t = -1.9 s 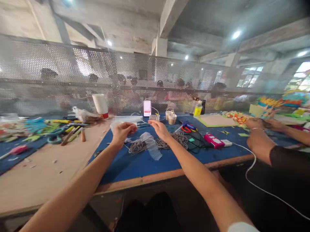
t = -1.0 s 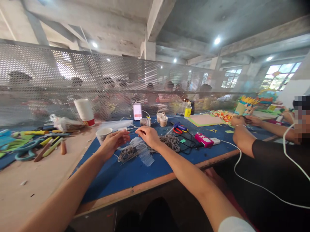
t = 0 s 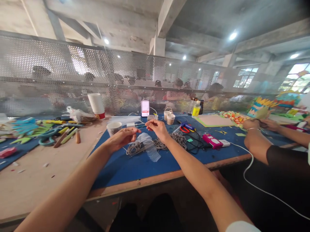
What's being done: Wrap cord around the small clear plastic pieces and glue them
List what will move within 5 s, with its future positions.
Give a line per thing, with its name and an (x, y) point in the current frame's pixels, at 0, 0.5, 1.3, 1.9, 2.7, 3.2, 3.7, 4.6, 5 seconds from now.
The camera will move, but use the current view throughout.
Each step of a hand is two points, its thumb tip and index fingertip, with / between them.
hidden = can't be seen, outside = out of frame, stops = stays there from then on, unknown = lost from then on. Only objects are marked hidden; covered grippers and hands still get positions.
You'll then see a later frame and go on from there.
grey cord: (142, 127) (141, 128) (131, 146) (144, 132) (146, 123) (147, 122) (147, 124) (156, 134) (130, 134)
left hand: (138, 130)/(141, 132) (138, 130)/(141, 132) (132, 125)/(134, 126) (136, 131)/(138, 132) (123, 120)/(124, 119) (111, 114)/(111, 113) (97, 110)/(97, 110) (99, 129)/(96, 130) (114, 113)/(115, 111)
right hand: (146, 123)/(146, 125) (146, 123)/(144, 127) (133, 147)/(133, 146) (146, 124)/(146, 125) (169, 109)/(168, 115) (182, 109)/(181, 113) (187, 108)/(186, 112) (160, 117)/(163, 116) (135, 141)/(131, 145)

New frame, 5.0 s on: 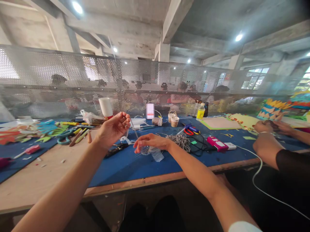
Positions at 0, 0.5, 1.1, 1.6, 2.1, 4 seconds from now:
grey cord: (136, 134) (151, 128) (149, 138) (140, 140) (161, 137) (135, 149)
left hand: (122, 115)/(123, 114) (121, 129)/(123, 127) (147, 135)/(149, 138) (102, 124)/(104, 121) (100, 129)/(103, 125) (101, 123)/(102, 120)
right hand: (141, 141)/(137, 144) (178, 110)/(178, 115) (150, 130)/(151, 137) (167, 118)/(169, 122) (170, 115)/(170, 119) (162, 125)/(162, 122)

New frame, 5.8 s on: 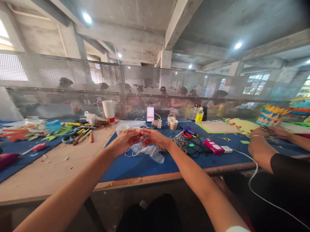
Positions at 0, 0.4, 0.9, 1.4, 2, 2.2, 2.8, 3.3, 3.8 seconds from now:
grey cord: (141, 141) (149, 138) (153, 140) (152, 143) (153, 144) (154, 143) (163, 144) (163, 142) (147, 134)
left hand: (140, 132)/(142, 132) (142, 132)/(144, 133) (138, 133)/(139, 132) (137, 134)/(137, 133) (137, 133)/(139, 133) (136, 132)/(137, 133) (128, 129)/(127, 131) (124, 127)/(124, 128) (143, 131)/(145, 131)
right hand: (144, 134)/(139, 132) (152, 128)/(150, 132) (161, 122)/(160, 126) (169, 119)/(169, 122) (168, 119)/(166, 121) (168, 119)/(166, 120) (187, 108)/(181, 109) (186, 103)/(183, 108) (146, 134)/(147, 134)

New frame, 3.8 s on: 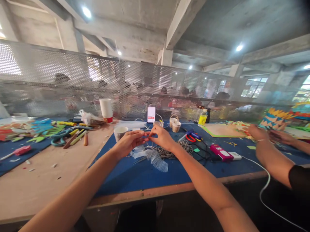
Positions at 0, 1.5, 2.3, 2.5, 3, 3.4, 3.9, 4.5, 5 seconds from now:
left hand: (145, 134)/(147, 135) (146, 140)/(147, 140) (147, 141)/(148, 139) (147, 141)/(148, 140) (147, 141)/(149, 140) (148, 141)/(149, 141) (147, 141)/(148, 140) stops
right hand: (148, 138)/(149, 138) (149, 132)/(148, 132) (150, 132)/(149, 133) (150, 132)/(149, 133) (150, 131)/(150, 134) (150, 131)/(150, 134) (149, 132)/(149, 133) (149, 131)/(148, 131) (146, 134)/(146, 135)

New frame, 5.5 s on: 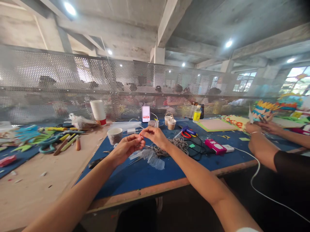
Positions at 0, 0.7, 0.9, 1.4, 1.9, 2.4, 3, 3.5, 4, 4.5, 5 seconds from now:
grey cord: (141, 135) (142, 136) (142, 136) (143, 129) (151, 125) (151, 126) (151, 129) (138, 136) (139, 133) (141, 137) (140, 137)
left hand: (141, 139)/(142, 139) (138, 137)/(139, 135) (138, 136)/(139, 134) (133, 133)/(133, 130) (132, 133)/(133, 131) (133, 133)/(133, 131) (134, 134)/(135, 132) (136, 136)/(137, 134) (138, 137)/(139, 135) (141, 140)/(141, 139) (137, 136)/(138, 134)
right hand: (142, 133)/(141, 134) (142, 138)/(141, 140) (144, 135)/(142, 137) (154, 123)/(153, 127) (179, 108)/(175, 111) (182, 109)/(176, 108) (177, 111)/(176, 116) (139, 135)/(135, 135) (142, 133)/(139, 131) (141, 134)/(141, 135) (140, 135)/(136, 139)

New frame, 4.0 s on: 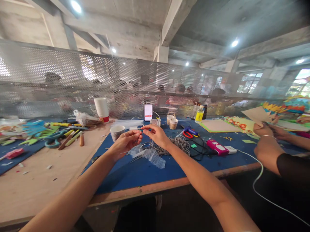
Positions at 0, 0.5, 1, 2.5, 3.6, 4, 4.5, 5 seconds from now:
right hand: (144, 132)/(141, 130) (143, 132)/(143, 133) (142, 133)/(138, 137) (145, 134)/(145, 134) (144, 133)/(142, 132) (144, 133)/(142, 132) (145, 134)/(143, 134) (145, 135)/(143, 135)

